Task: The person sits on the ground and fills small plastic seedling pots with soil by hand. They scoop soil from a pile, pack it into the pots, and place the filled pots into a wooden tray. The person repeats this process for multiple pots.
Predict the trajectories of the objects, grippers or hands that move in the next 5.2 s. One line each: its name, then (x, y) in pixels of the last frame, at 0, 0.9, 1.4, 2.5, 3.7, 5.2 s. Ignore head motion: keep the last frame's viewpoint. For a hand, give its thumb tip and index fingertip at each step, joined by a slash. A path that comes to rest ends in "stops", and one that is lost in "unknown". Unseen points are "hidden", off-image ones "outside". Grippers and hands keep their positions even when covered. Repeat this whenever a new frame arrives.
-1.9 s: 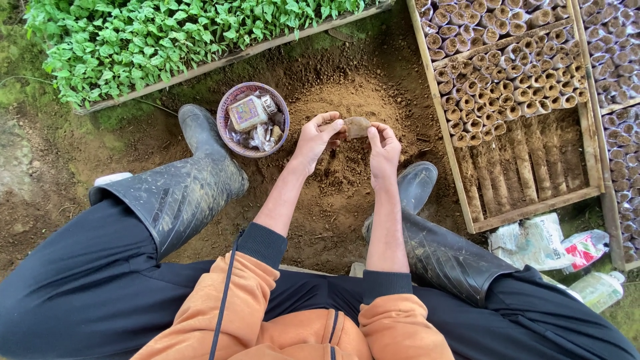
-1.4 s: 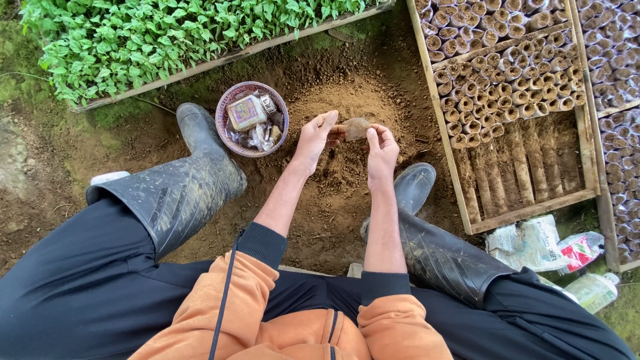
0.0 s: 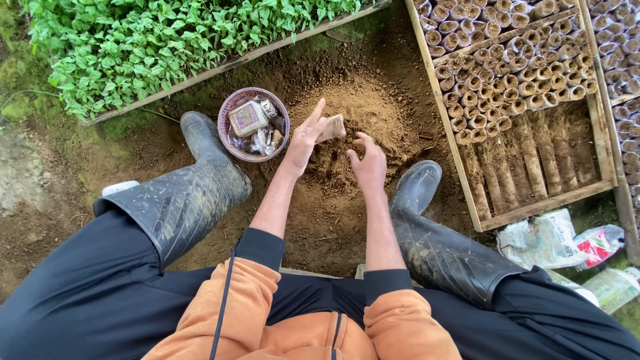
small plastic seedling pot: (333, 128) (316, 123) (321, 146) (327, 157) stops
left hand: (327, 117)/(323, 97) (328, 129)/(310, 92) (338, 164)/(337, 144) (339, 186)/(334, 177) (334, 179)/(329, 174) (334, 184)/(332, 178)
right hand: (348, 150)/(357, 134) (328, 138)/(337, 114) (342, 167)/(333, 142) (342, 174)/(336, 149) (337, 177)/(342, 141) (339, 180)/(342, 150)

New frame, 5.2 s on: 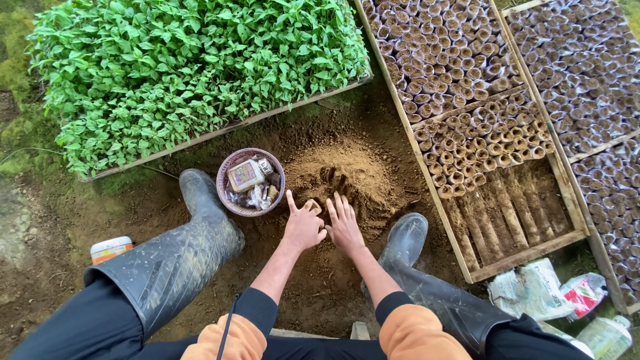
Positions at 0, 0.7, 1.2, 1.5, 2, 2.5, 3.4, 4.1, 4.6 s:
small plastic seedling pot: (314, 207) (315, 207) (316, 212) (316, 208) (318, 209) (317, 216) (319, 203) (307, 195) (319, 196)
left hand: (322, 231)/(319, 225) (321, 231)/(320, 224) (322, 236)/(318, 229) (325, 231)/(320, 227) (324, 231)/(321, 225) (322, 233)/(320, 217) (312, 190)/(326, 197) (300, 181)/(311, 188) (318, 185)/(325, 191)
right hand: (327, 227)/(329, 198) (325, 215)/(320, 196) (330, 215)/(315, 195) (330, 230)/(338, 204) (327, 210)/(323, 201) (328, 234)/(311, 204) (321, 212)/(318, 201) (324, 202)/(319, 195) (318, 200)/(319, 186)

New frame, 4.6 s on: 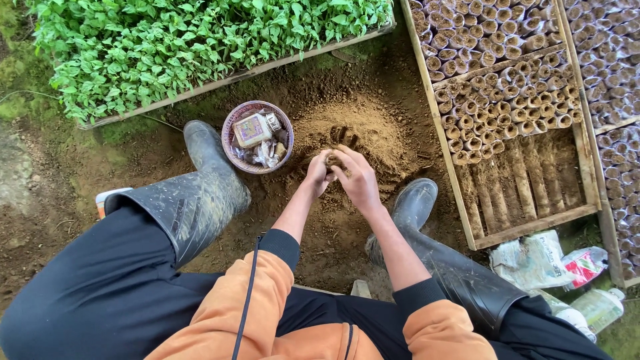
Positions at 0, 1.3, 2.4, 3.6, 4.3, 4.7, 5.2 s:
small plastic seedling pot: (333, 161) (337, 157) (334, 155) (320, 151) (338, 153) stops
left hand: (332, 149)/(339, 157) (338, 140)/(344, 151) (340, 143)/(340, 157) (315, 140)/(323, 145) (336, 140)/(347, 145) (333, 142)/(342, 147) (332, 142)/(341, 147)
right hand: (333, 165)/(334, 150) (335, 166)/(342, 160) (342, 163)/(341, 155) (342, 147)/(338, 141) (331, 169)/(334, 145) stops

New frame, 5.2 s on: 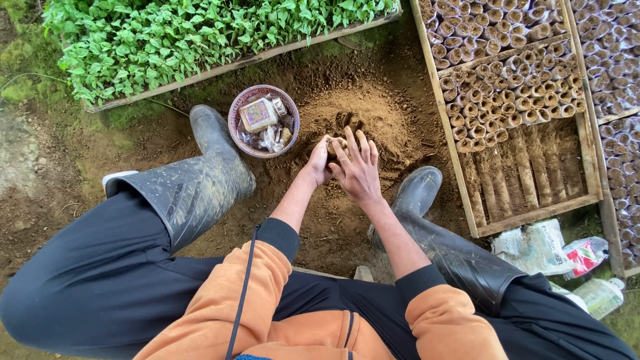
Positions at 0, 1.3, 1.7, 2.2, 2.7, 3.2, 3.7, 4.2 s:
small plastic seedling pot: (336, 147) (336, 155) (412, 146) (564, 148) (533, 133) (532, 136) (510, 130) (510, 130)
left hand: (334, 136)/(343, 141) (332, 132)/(350, 148) (369, 163)/(360, 145) (366, 208)/(366, 180) (369, 211)/(365, 185) (366, 213)/(366, 185) (364, 204)/(364, 177) (320, 138)/(336, 157)
right hand: (329, 163)/(333, 140) (335, 168)/(337, 150) (400, 159)/(403, 146) (543, 155)/(555, 149) (519, 133)/(530, 134) (527, 137)/(532, 136) (530, 141)/(528, 131) (333, 200)/(319, 177)

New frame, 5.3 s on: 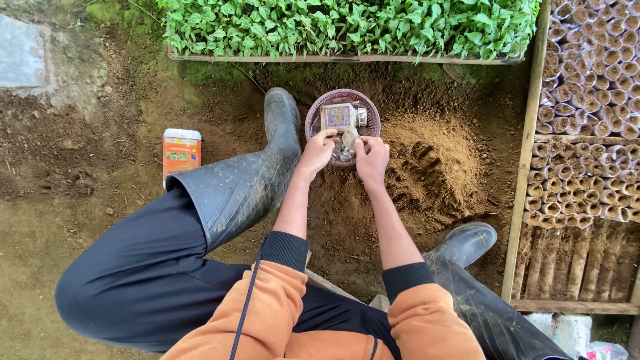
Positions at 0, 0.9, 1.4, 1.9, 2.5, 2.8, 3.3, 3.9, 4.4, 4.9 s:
small plastic seedling pot: (349, 139) (389, 164) (378, 168) (383, 169) (397, 178) (432, 199) (453, 204) (450, 201) (449, 203) (452, 191)
left hand: (333, 145)/(337, 133) (329, 131)/(328, 128) (350, 153)/(346, 146) (341, 146)/(342, 142) (408, 176)/(407, 167) (430, 192)/(436, 178) (458, 184)/(457, 174) (454, 197)/(458, 174) (458, 195)/(458, 175) (451, 188)/(455, 152)
right hand: (356, 141)/(357, 141) (401, 170)/(396, 168) (390, 175)/(386, 174) (395, 176)/(391, 174) (407, 183)/(407, 178) (449, 202)/(454, 192) (467, 204)/(467, 202) (456, 200)/(459, 199) (437, 198)/(469, 181) (449, 198)/(480, 181)

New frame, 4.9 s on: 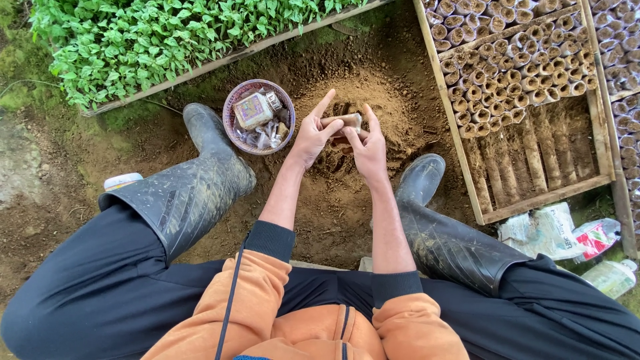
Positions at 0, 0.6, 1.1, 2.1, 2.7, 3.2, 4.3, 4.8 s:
small plastic seedling pot: (347, 123) (344, 124) (324, 110) (325, 147) (319, 147) (325, 150) stops
left hand: (342, 120)/(333, 88) (314, 105)/(328, 91) (309, 100)/(322, 86) (333, 177)/(328, 165) stops
right hand: (347, 130)/(368, 103) (335, 144)/(345, 123) (330, 145)/(331, 137) (334, 147)/(333, 131) (336, 167)/(344, 139) (334, 162)/(325, 140) (335, 160)/(322, 137) (340, 163)/(352, 135)

